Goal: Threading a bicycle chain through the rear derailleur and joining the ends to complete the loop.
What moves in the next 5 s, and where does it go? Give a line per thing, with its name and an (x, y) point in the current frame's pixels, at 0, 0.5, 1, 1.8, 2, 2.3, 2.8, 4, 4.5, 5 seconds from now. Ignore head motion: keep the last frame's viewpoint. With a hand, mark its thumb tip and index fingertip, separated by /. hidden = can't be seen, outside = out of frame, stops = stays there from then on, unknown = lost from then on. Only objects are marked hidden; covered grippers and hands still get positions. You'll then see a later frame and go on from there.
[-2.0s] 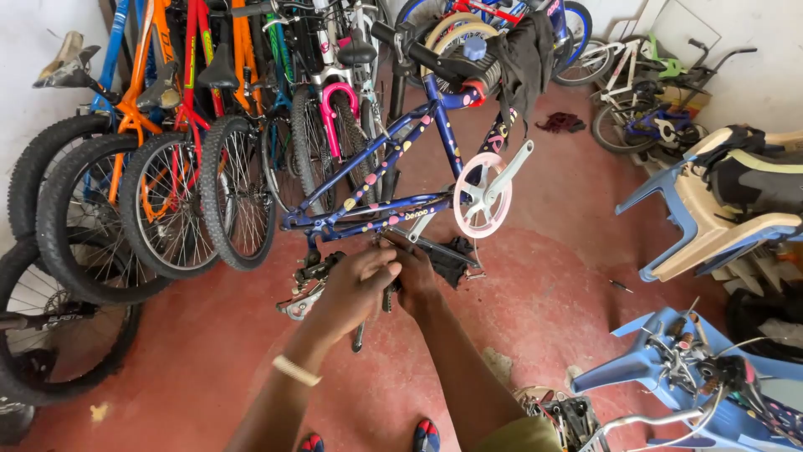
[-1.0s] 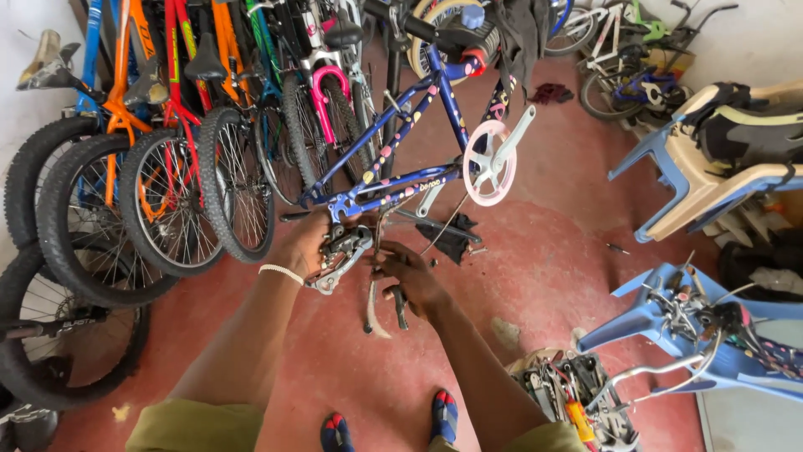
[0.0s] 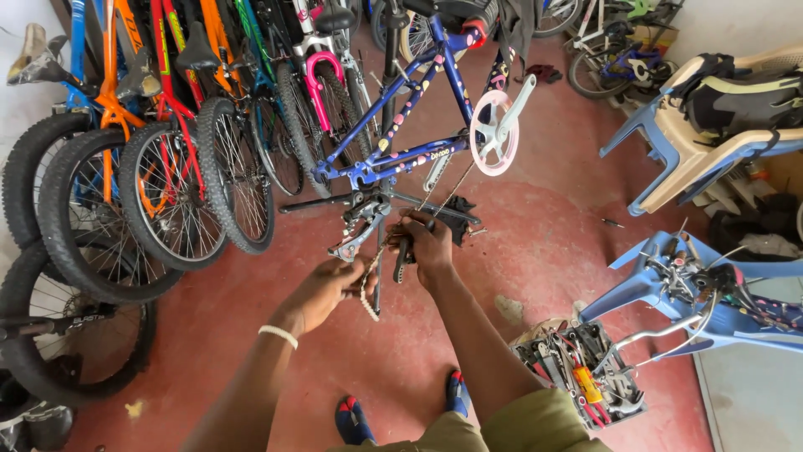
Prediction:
metal bicycle chain: (380, 251) (402, 235) (413, 213) (438, 209) (432, 206) (438, 211) (436, 211) (439, 229) (440, 222) (430, 208)
black chain breaker tool: (401, 257) (417, 284) (418, 292) (428, 282) (423, 274) (422, 273) (416, 265) (396, 283) stops
left hand: (365, 262)/(376, 263) (354, 262)/(362, 278) (375, 260)/(381, 254) (376, 245)/(372, 242) (378, 252)/(372, 238) (339, 276)/(335, 262) (347, 223)/(352, 222) (349, 222)/(358, 217) (340, 224)/(354, 223) (341, 220)/(351, 218)
right hand: (406, 218)/(403, 212) (395, 256)/(386, 264) (383, 255)/(382, 236) (389, 247)/(391, 237) (398, 232)/(396, 227) (396, 226)/(388, 223) (406, 214)/(396, 215) (383, 234)/(381, 226) (383, 231)/(385, 231) (378, 228)/(378, 222)

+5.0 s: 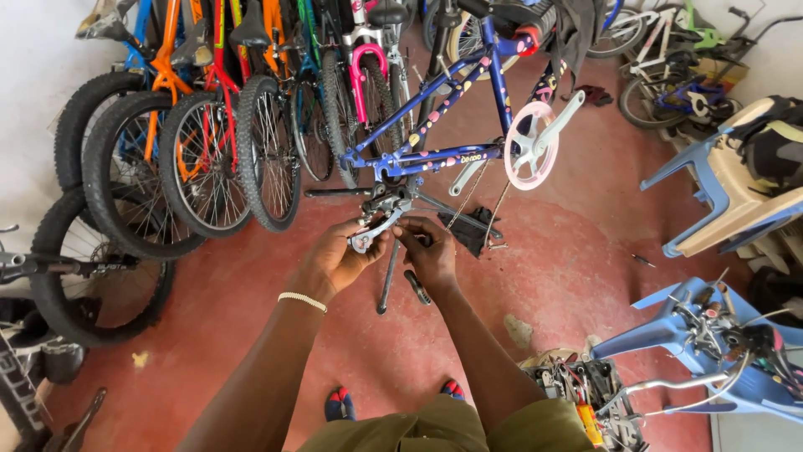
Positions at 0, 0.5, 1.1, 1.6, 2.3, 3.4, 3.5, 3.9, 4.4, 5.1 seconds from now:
metal bicycle chain: (457, 216) (458, 221) (455, 220) (465, 230) (462, 231) (460, 212) stops
black chain breaker tool: (415, 285) (413, 279) hidden hidden hidden (415, 268) (413, 267) (414, 268) (421, 271) (423, 274)
left hand: (365, 215)/(375, 214) (351, 220)/(361, 220) (379, 220)/(367, 217) (365, 217)/(356, 222) (368, 219)/(358, 211) (351, 227)/(351, 223) (353, 231)/(353, 223) (369, 230)/(363, 221) (348, 230)/(353, 225) (358, 232)/(364, 227)
right hand: (400, 228)/(401, 222) (396, 227)/(402, 224) (390, 224)/(389, 219) (385, 221)/(385, 225) (383, 226)/(387, 227) (398, 218)/(401, 218) (396, 219)/(399, 218) (398, 216)/(399, 217) (401, 218)/(403, 218) (396, 227)/(410, 214)

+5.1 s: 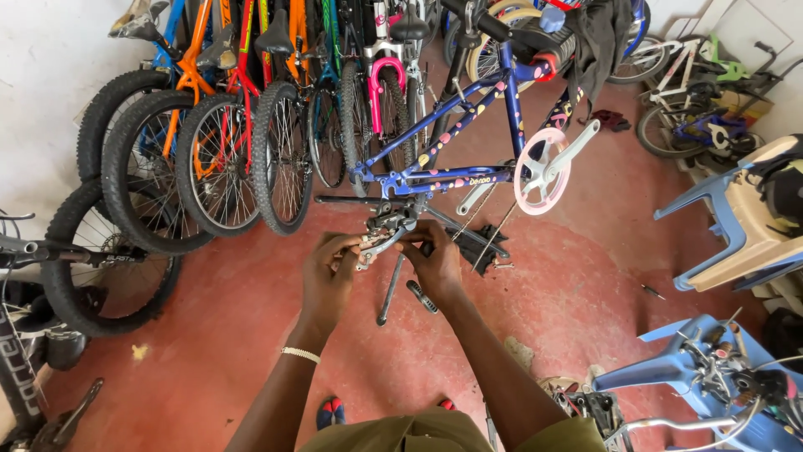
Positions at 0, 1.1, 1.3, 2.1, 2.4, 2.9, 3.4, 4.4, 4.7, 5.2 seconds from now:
metal bicycle chain: (462, 229) (456, 226) (454, 227) (458, 223) (469, 224) (461, 209) (451, 197) (446, 210) (421, 224) (412, 237)
black chain breaker tool: (420, 294) (417, 294) (409, 288) (432, 294) (427, 274) (430, 270) (434, 267) (427, 282) (455, 286) (496, 268)
left hand: (357, 248)/(364, 243) (363, 281)/(357, 278) (360, 285)/(354, 282) (359, 246)/(360, 242) (361, 247)/(367, 234) (360, 254)/(361, 252) (347, 277)/(360, 263) (384, 302)/(397, 309) (418, 257)/(427, 260) (438, 242)/(455, 233)
right hand: (397, 243)/(412, 231) (398, 242)/(404, 236) (396, 239)/(400, 234) (399, 243)/(401, 238) (406, 235)/(408, 230) (407, 233)/(429, 231) (429, 217)/(424, 213) (422, 226)/(413, 226) (466, 243)/(456, 244) (511, 234)/(517, 230)

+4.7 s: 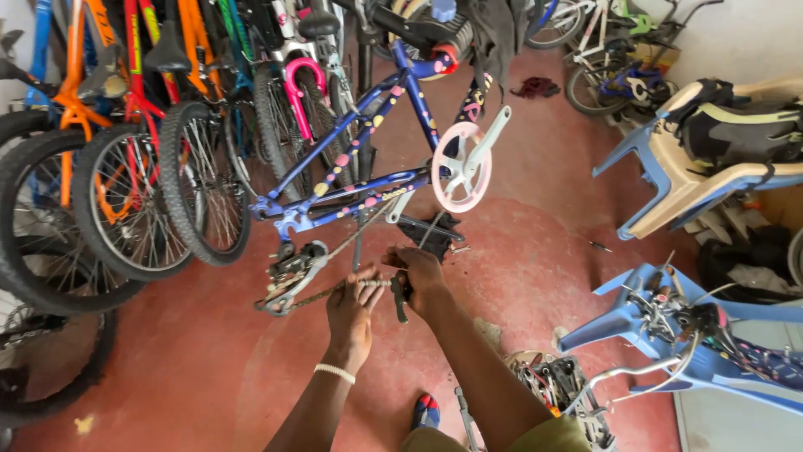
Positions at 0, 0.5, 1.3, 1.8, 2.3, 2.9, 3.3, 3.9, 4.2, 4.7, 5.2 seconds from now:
metal bicycle chain: (351, 239) (349, 251) (336, 252) (337, 254) (353, 245) (347, 244) (348, 237) stops
black chain breaker tool: (399, 295) (444, 263) (407, 350) (376, 407) (358, 399) (389, 325) (396, 324) (423, 316) (420, 309) (414, 307) (425, 299)
left hand: (352, 275)/(364, 276) (373, 253)/(389, 240) (363, 312)/(357, 305) (331, 346)/(330, 340) (334, 339)/(334, 340) (373, 279)/(369, 275) (373, 270)/(369, 270) (371, 265)/(364, 265) (364, 262)/(362, 261) (363, 254)/(363, 250) (371, 254)/(369, 250)
right hand: (403, 249)/(393, 251) (453, 226)/(459, 220) (383, 307)/(380, 307) (350, 358)/(353, 357) (349, 346)/(356, 347) (389, 276)/(397, 274) (386, 269)/(392, 269) (382, 269)/(378, 261) (385, 262)/(381, 252) (387, 252)/(384, 242) (389, 254)/(384, 242)

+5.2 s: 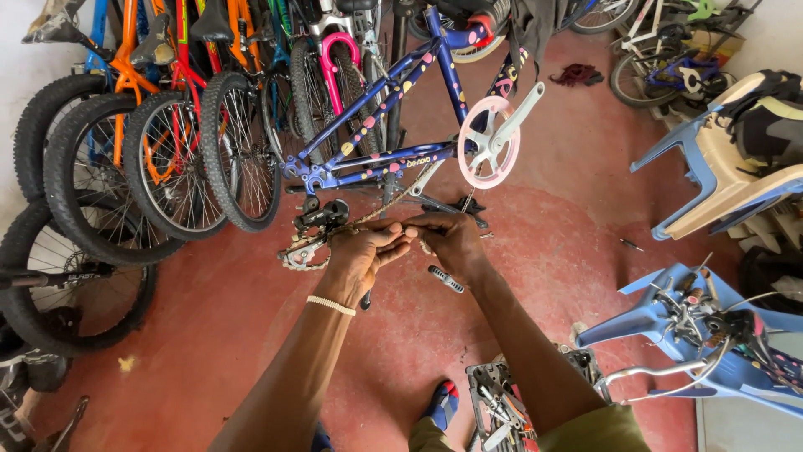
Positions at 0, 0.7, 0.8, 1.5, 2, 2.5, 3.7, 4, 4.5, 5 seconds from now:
metal bicycle chain: (379, 211) (380, 209) (382, 208) (380, 219) (384, 212) (384, 217) (372, 226) stops
black chain breaker tool: (445, 277) (449, 282) (451, 284) (452, 303) (417, 279) (412, 277) (412, 294) (409, 293) (408, 267) (409, 263)
left hand: (396, 229)/(393, 226) (399, 231)/(400, 225) (390, 230)/(396, 228) (401, 260)/(401, 272) (398, 262)/(402, 267) (417, 261)/(415, 260) (396, 267)/(405, 259) (404, 277)/(411, 254) (398, 265)/(401, 238) (400, 264)/(404, 240)
right hand: (413, 229)/(409, 218) (418, 238)/(417, 225) (423, 234)/(420, 223) (412, 258)/(411, 247) (454, 258)/(439, 260) (434, 264)/(431, 283) (431, 281)/(413, 281) (427, 275)/(405, 280) (427, 274)/(424, 273) (422, 279)/(438, 252)

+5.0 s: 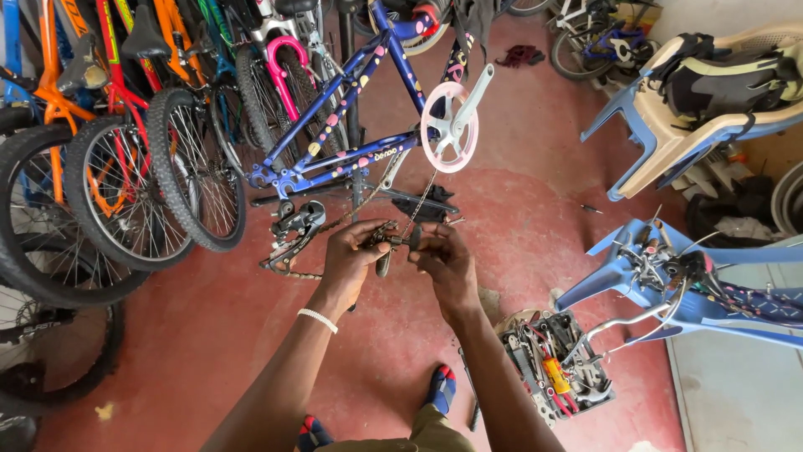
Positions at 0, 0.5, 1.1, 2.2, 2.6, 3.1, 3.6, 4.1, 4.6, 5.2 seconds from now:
metal bicycle chain: (351, 212) (355, 212) (347, 216) (354, 206) (363, 200) (368, 198) (365, 201) stops
black chain breaker tool: (395, 242) (402, 239) (396, 256) (387, 237) (394, 231) (395, 234) (400, 249) (402, 273) (411, 275) (415, 259)
left hand: (386, 245)/(387, 222) (389, 240)/(389, 217) (390, 243)/(395, 223) (372, 229)/(376, 218) (375, 224)/(377, 214) (378, 226)/(379, 215) (387, 230)/(393, 220) (381, 245)/(392, 248) (383, 249)/(389, 245) (393, 232)/(400, 233)
right hand: (410, 255)/(421, 227) (406, 253)/(413, 241) (403, 251)/(400, 255) (402, 224)/(389, 245) (419, 202)/(398, 228) (409, 221)/(406, 229) (406, 236)/(399, 244) (407, 261)/(400, 265) (416, 262)/(413, 270) (425, 249)/(421, 258)

